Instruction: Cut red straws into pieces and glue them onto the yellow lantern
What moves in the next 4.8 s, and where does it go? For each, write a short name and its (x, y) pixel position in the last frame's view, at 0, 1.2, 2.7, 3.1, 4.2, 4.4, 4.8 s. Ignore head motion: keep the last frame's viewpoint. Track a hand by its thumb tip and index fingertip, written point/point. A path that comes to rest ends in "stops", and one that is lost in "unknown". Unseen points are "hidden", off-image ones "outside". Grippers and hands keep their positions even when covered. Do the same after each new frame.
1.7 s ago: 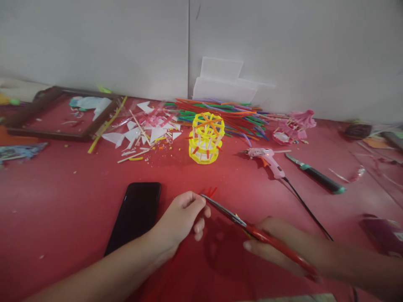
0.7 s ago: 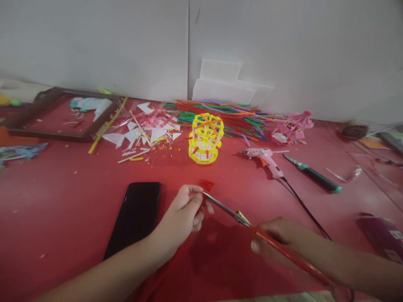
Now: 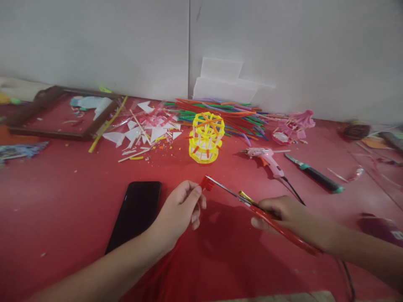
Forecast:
scissors with red and yellow handles: (253, 207) (272, 200) stops
bunch of long red straws: (169, 256) (178, 259) (177, 264) (187, 242) (190, 241) stops
left hand: (201, 188)/(199, 198) (213, 197)/(212, 208) (214, 194)/(217, 213) (196, 179)/(199, 192) (190, 180)/(193, 186) (190, 180)/(192, 186) (191, 180)/(196, 188)
right hand: (246, 222)/(271, 226) (224, 194)/(210, 186) (216, 193)/(207, 190) (219, 180)/(214, 172) (218, 180)/(210, 177) (218, 169)/(212, 171) (215, 172)/(213, 175)

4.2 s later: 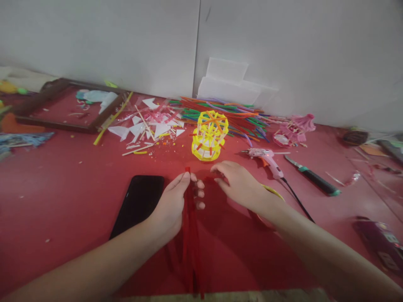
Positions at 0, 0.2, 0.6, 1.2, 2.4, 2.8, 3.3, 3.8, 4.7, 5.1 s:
bunch of long red straws: (191, 233) (191, 233) (193, 233) (191, 243) (191, 246) (181, 251) (161, 247) (172, 127) (185, 149) (176, 145)
left hand: (192, 176)/(195, 181) (192, 176)/(194, 181) (193, 175)/(198, 183) (207, 182)/(211, 194) (213, 186)/(217, 199) (222, 197)/(218, 218) (218, 196)/(229, 216) (212, 187)/(214, 189) (209, 181)/(211, 182) (204, 180)/(203, 183)
right hand: (219, 178)/(212, 175) (219, 166)/(213, 169) (216, 170)/(214, 173) (212, 179)/(212, 173) (211, 186)/(209, 183) (217, 198)/(210, 193) (221, 195)/(220, 197) (213, 185)/(213, 189) (208, 195)/(206, 192) (260, 165)/(268, 160)

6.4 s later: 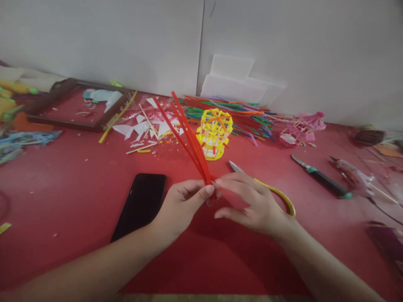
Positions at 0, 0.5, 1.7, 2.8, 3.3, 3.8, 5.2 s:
scissors with red and yellow handles: (261, 185) (261, 185) (261, 185) (261, 185) (258, 190) (283, 214) (268, 222)
bunch of long red straws: (192, 143) (202, 143) (202, 137) (244, 147) (228, 144) (228, 136) (237, 159)
left hand: (216, 188)/(218, 199) (220, 194)/(223, 200) (220, 196)/(227, 201) (220, 203)/(219, 219) (215, 192)/(216, 206) (213, 189)/(215, 204) (221, 198)/(217, 217)
right hand: (215, 216)/(212, 187) (215, 208)/(210, 187) (217, 204)/(212, 190) (219, 195)/(219, 196) (276, 209)/(272, 207) (272, 223)/(288, 221) (266, 240)/(278, 239)

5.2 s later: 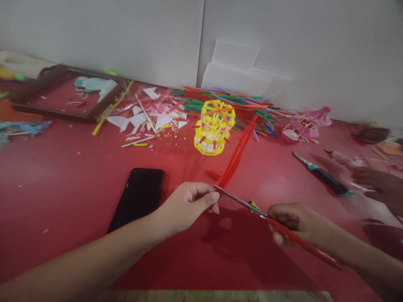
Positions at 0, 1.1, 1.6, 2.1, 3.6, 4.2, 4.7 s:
scissors with red and yellow handles: (268, 219) (263, 227) (277, 204) hidden (287, 190) stops
bunch of long red straws: (238, 154) (230, 164) (229, 161) (229, 161) hidden hidden hidden
short red straw pieces: hidden hidden (209, 181) (207, 176) (205, 180) (214, 193) (213, 190)
left hand: (220, 195)/(216, 215) (220, 199)/(215, 211) (217, 182)/(216, 190) (214, 178)/(212, 185) (212, 174)/(212, 180) (223, 190)/(220, 197) (221, 193)/(221, 188)
right hand: (265, 237)/(277, 236) (257, 245)/(281, 249) (273, 214)/(280, 213) unknown

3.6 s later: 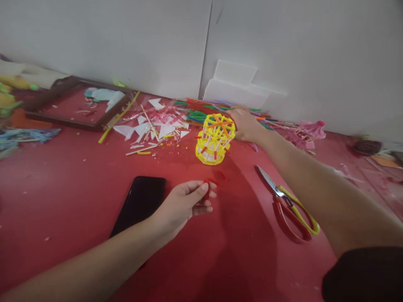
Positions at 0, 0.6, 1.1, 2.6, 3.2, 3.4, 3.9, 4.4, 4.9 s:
short red straw pieces: (207, 190) (215, 202) (214, 199) (213, 198) (210, 185) (218, 197) stops
left hand: (213, 184)/(213, 190) (224, 200)/(220, 207) (222, 203)/(222, 198) (218, 198)/(214, 193) (207, 185)/(210, 185) (215, 191)/(211, 191) (217, 195)/(212, 189) (218, 200)/(211, 197) (216, 199)/(211, 199)
right hand: (232, 127)/(228, 112) (209, 220)/(211, 192) (215, 211)/(212, 191) (222, 201)/(224, 179) (227, 194)/(233, 172) (218, 210)/(217, 187) (224, 202)/(217, 195) (224, 199)/(218, 197) (224, 197)/(220, 199)

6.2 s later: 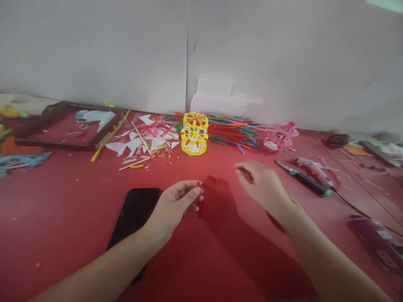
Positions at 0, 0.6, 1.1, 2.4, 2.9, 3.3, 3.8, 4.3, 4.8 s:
scissors with red and yellow handles: (283, 208) (267, 184) (225, 202) (228, 207) (227, 208) (227, 207) (229, 210) (237, 199) (238, 199)
short red straw pieces: (199, 185) (197, 183) (194, 186) (201, 192) (200, 194) (202, 194) (203, 195) (204, 191) (205, 190)
left hand: (202, 187)/(199, 185) (201, 187)/(196, 186) (205, 185)/(200, 187) (210, 196)/(205, 197) (211, 195)/(205, 198) (210, 197)/(208, 196) (210, 198)/(211, 198) (210, 194)/(206, 193) (209, 194)/(206, 192)
right hand: (241, 174)/(236, 171) (274, 197)/(274, 191) (218, 217)/(229, 208) (222, 220)/(231, 213) (221, 222)/(228, 207) (221, 220)/(232, 213) (222, 223)/(231, 213) (230, 210)/(246, 212) (231, 209)/(252, 215)

